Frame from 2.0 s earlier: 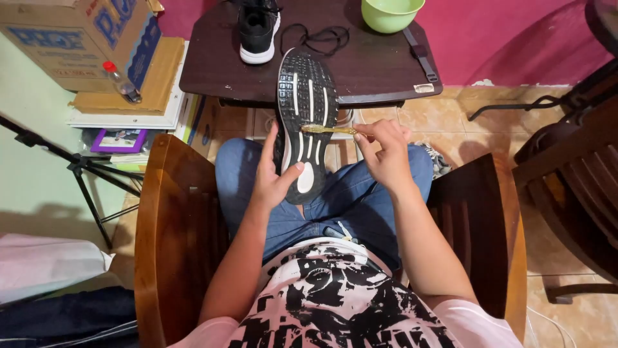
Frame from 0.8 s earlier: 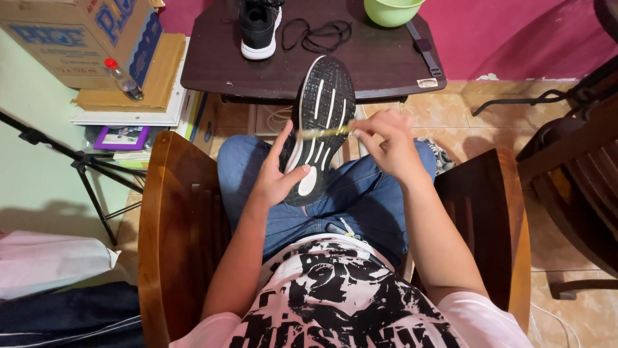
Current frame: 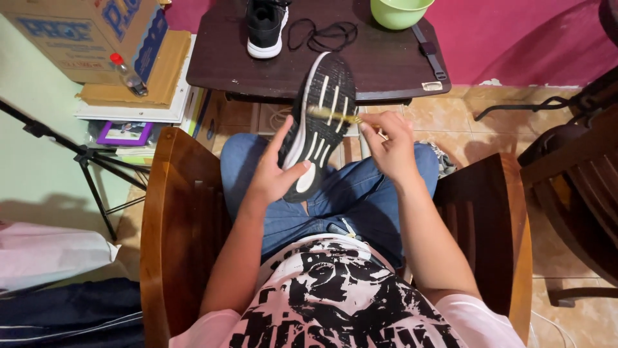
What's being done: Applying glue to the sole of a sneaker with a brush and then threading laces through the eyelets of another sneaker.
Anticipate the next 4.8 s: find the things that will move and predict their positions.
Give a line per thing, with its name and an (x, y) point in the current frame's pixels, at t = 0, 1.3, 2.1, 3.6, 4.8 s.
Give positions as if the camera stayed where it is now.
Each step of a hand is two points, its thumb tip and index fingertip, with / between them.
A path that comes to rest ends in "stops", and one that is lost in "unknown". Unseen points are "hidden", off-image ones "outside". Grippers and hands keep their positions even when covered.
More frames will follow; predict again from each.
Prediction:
black sneaker with white-striped sole: (319, 126) (319, 123) (303, 113) (348, 133) (302, 128)
yellow toothbrush: (346, 118) (340, 118) (343, 118) (366, 132) (354, 153)
left hand: (311, 166)/(290, 116) (313, 159)/(287, 115) (305, 152)/(270, 111) (341, 173)/(321, 116) (303, 164)/(272, 123)
right hand: (360, 125)/(359, 116) (359, 124)/(358, 120) (365, 124)/(369, 119) (388, 141)/(390, 138) (369, 155)/(382, 158)

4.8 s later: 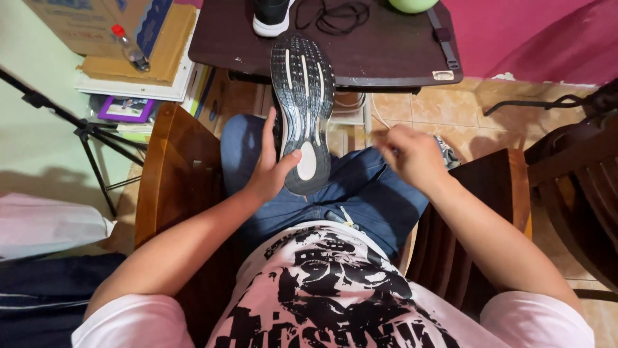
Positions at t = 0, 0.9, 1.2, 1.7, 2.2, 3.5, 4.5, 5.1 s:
black sneaker with white-striped sole: (303, 112) (311, 116) (314, 122) (301, 110) (311, 118) (305, 113) stops
yellow toothbrush: (355, 141) (343, 146) (354, 133) (345, 151) (344, 155) (348, 147) (353, 147) (358, 145)
left hand: (302, 151)/(272, 106) (309, 162)/(281, 111) (307, 166)/(283, 115) (297, 155)/(267, 111) (311, 163)/(281, 115) (292, 153)/(270, 111) (299, 150)/(281, 111) (295, 149)/(277, 110)
right hand: (371, 144)/(384, 149) (367, 155)/(375, 157) (372, 145)/(381, 145) (369, 156)/(372, 155) (362, 158)/(363, 157) (377, 153)/(381, 155) (375, 150)/(379, 152) (381, 149)/(388, 149)

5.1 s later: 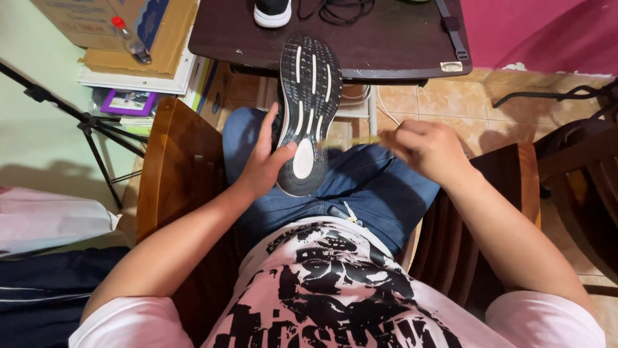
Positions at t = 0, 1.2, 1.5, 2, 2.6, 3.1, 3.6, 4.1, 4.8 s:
black sneaker with white-striped sole: (307, 112) (308, 107) (305, 105) (328, 123) (323, 119) (315, 144) (340, 82) (321, 84) (332, 94)
yellow toothbrush: (361, 141) (350, 161) (365, 139) (361, 132) (371, 125) (368, 132) (369, 114) (396, 99) (349, 147)
left hand: (296, 145)/(278, 104) (291, 146)/(272, 101) (287, 145)/(267, 104) (313, 162)/(296, 108) (308, 161)/(291, 110) (309, 166)/(297, 130) (327, 132)/(303, 78) (306, 156)/(289, 97) (319, 166)/(289, 98)
right hand: (385, 145)/(393, 145) (371, 160)/(373, 159) (378, 145)/(384, 145) (378, 144)/(380, 136) (386, 137)/(388, 128) (388, 142)/(388, 132) (388, 133)/(382, 116) (421, 116)/(416, 103) (387, 152)/(374, 148)

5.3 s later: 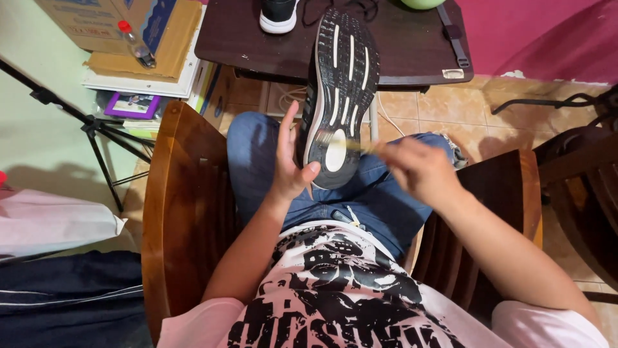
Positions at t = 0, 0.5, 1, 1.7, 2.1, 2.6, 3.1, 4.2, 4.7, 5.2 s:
black sneaker with white-striped sole: (339, 99) (346, 101) (341, 102) (342, 101) (349, 107) (344, 106) (335, 99) (314, 91) (303, 87) (319, 90)
yellow toothbrush: (357, 145) (370, 122) (367, 128) (348, 150) (376, 113) (358, 139) (359, 141) (371, 129) (366, 134) (353, 158)
left hand: (321, 169)/(295, 103) (326, 170)/(302, 105) (319, 161)/(300, 107) (324, 163)/(302, 106) (331, 170)/(314, 110) (321, 162)/(307, 109) (317, 158)/(296, 109) (290, 147)/(276, 105) (280, 142)/(267, 105) (301, 154)/(276, 106)
right hand: (390, 160)/(377, 153) (396, 145)/(386, 140) (400, 146)/(389, 139) (384, 158)/(371, 154) (406, 139)/(394, 128) (393, 154)/(378, 147) (396, 151)/(379, 146) (406, 143)/(395, 135) (400, 144)/(385, 139) (386, 156)/(372, 153)

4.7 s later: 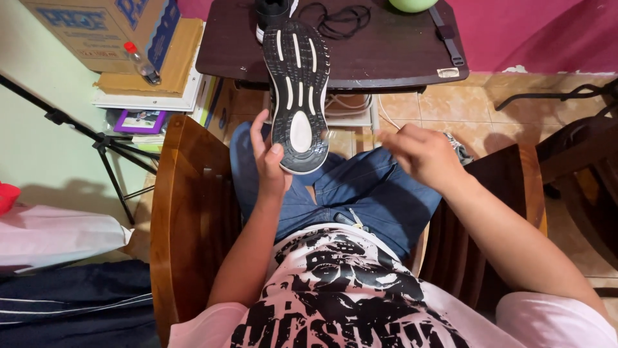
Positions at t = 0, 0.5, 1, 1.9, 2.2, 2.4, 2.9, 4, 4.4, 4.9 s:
black sneaker with white-striped sole: (297, 95) (313, 96) (321, 99) (293, 92) (290, 90) (307, 96) (336, 111) (342, 124) (337, 119) (335, 115)
yellow toothbrush: (361, 136) (349, 160) (353, 150) (346, 153) (350, 151) (354, 140) (358, 145) (352, 148) (349, 149) (348, 162)
left hand: (278, 149)/(264, 114) (298, 159)/(273, 114) (304, 160)/(280, 113) (305, 154)/(266, 119) (312, 153)/(264, 116) (321, 162)/(277, 118) (305, 156)/(296, 120) (306, 140)/(302, 126) (304, 139)/(298, 124) (299, 136)/(289, 122)
right hand: (395, 144)/(380, 140) (381, 157)/(368, 155) (385, 154)/(376, 152) (373, 159)/(365, 153) (378, 159)/(370, 155) (383, 150)/(373, 143) (384, 154)/(380, 150) (382, 154)/(374, 154) (381, 154)/(370, 152) (378, 158)/(366, 156)

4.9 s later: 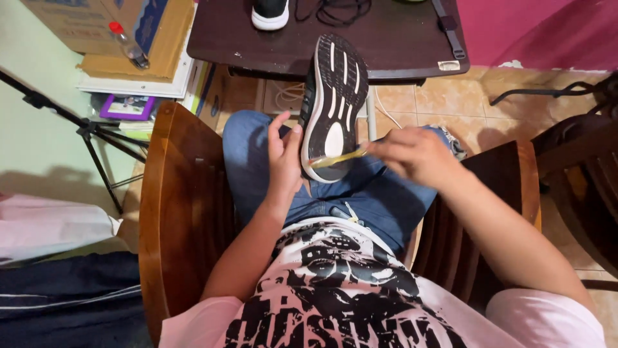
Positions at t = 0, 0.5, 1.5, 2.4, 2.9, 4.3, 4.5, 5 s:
black sneaker with white-striped sole: (334, 106) (305, 96) (265, 89) (278, 95) (287, 87) (340, 116) (341, 113) (331, 119)
yellow toothbrush: (348, 156) (355, 145) (332, 162) (356, 129) (355, 146) (375, 119) (390, 100) (382, 103)
left hand: (296, 127)/(286, 113) (272, 126)/(267, 115) (258, 131)/(251, 123) (258, 133)/(254, 125) (263, 131)/(256, 121) (292, 135)/(290, 120) (297, 134)/(291, 122) (298, 132)/(282, 112)
right hand: (379, 153)/(366, 150) (384, 146)/(374, 143) (362, 160)/(348, 157) (383, 139)/(372, 134) (386, 144)/(375, 142) (407, 122)/(396, 117) stops

